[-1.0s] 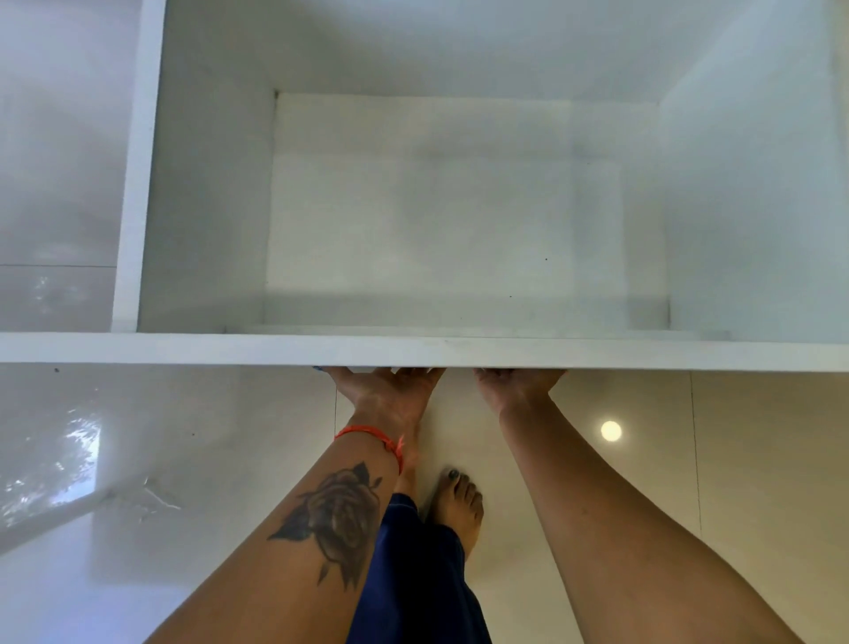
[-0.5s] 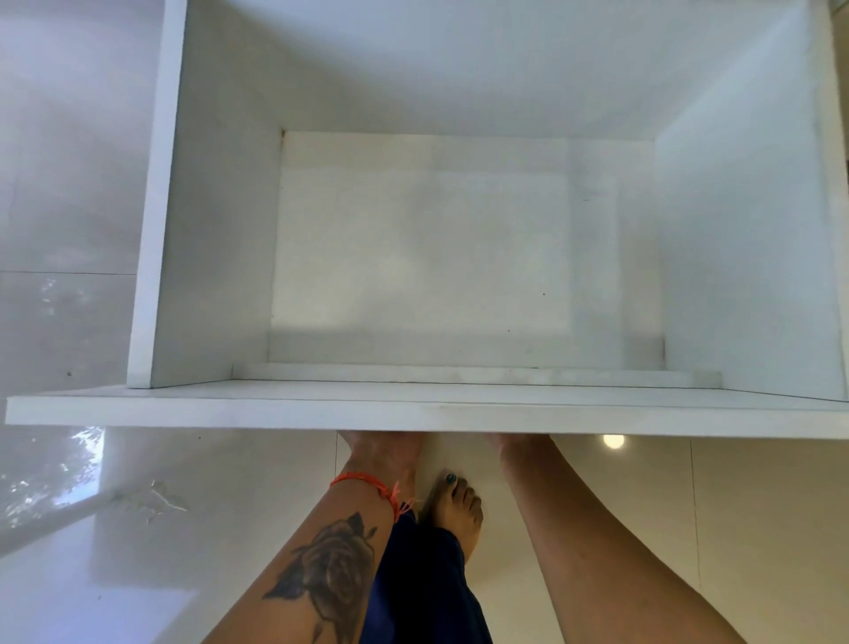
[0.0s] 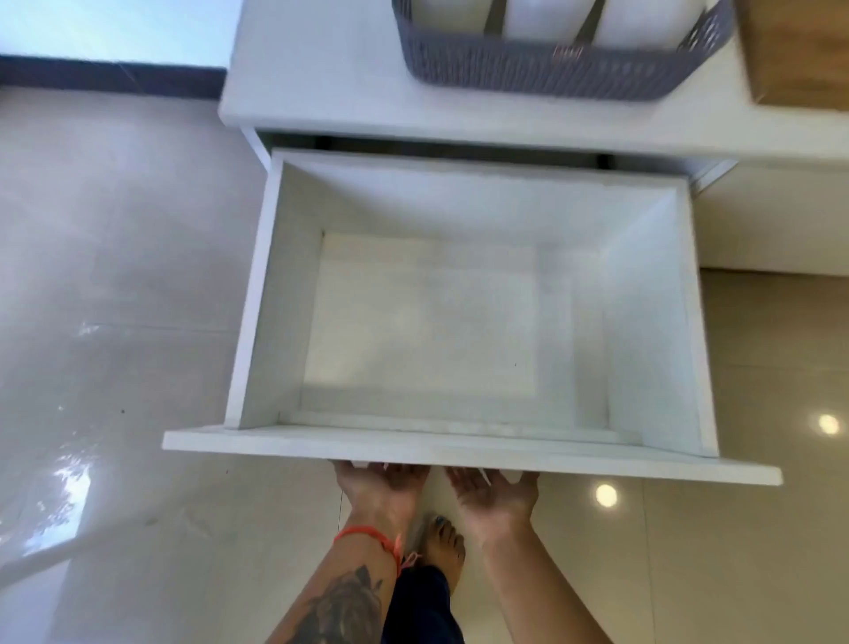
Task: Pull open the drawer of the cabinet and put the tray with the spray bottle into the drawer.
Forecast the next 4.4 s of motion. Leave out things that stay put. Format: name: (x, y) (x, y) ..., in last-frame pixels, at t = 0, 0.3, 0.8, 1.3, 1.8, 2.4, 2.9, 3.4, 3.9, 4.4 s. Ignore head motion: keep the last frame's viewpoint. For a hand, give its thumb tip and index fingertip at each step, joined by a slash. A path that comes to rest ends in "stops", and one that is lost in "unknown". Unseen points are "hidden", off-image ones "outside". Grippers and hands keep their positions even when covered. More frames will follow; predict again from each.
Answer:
gray tray with spray bottles: (557, 33) (557, 33) (557, 33) (557, 33) (554, 28) (547, 36) (510, 72) (494, 209) (482, 297) (468, 295)
left hand: (383, 436)/(437, 425) (313, 434)/(388, 446) (397, 194)/(411, 249) (458, 7)/outside (447, 21)/outside (413, 55)/outside (361, 132)/(328, 63) (332, 300)/(291, 219) (359, 380)/(322, 325) (370, 351)/(342, 323)
right hand: (530, 448)/(473, 445) (562, 451)/(486, 444) (570, 253)/(520, 281) (599, 20)/outside (640, 48)/(730, 52) (645, 87)/(694, 46) (628, 148)/(695, 83) (635, 321)/(713, 259) (590, 417)/(644, 366) (558, 397)/(591, 364)

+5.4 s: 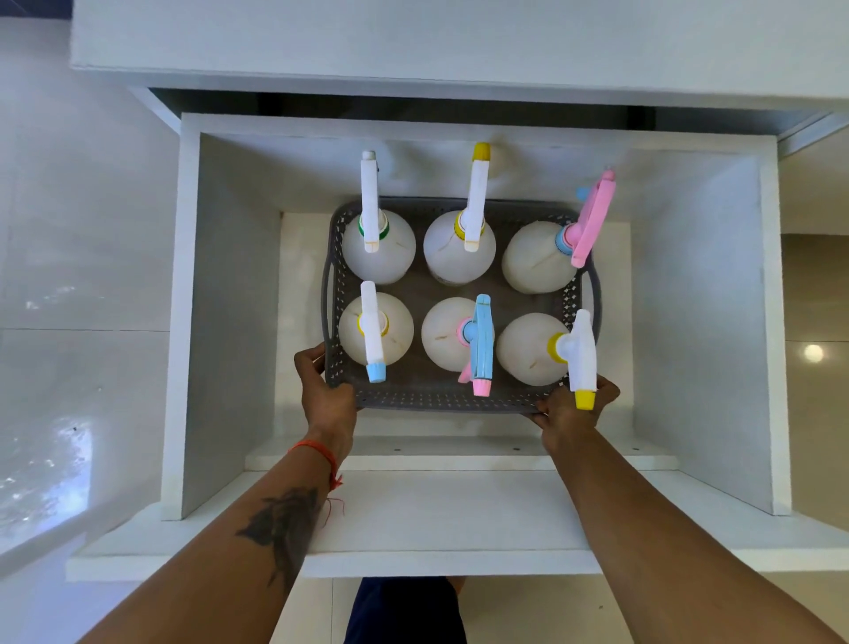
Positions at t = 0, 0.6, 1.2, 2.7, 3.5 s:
white cabinet drawer: (471, 345) (471, 345) (474, 370) (479, 201) (475, 129)
left hand: (365, 373)/(329, 345) (349, 387)/(301, 353) (441, 576)/(412, 493) (413, 253)/(376, 180) (384, 116)/(383, 28)
right hand: (563, 378)/(565, 375) (561, 406)/(554, 401) (479, 547)/(502, 472) (475, 230)/(514, 161) (467, 99)/outside

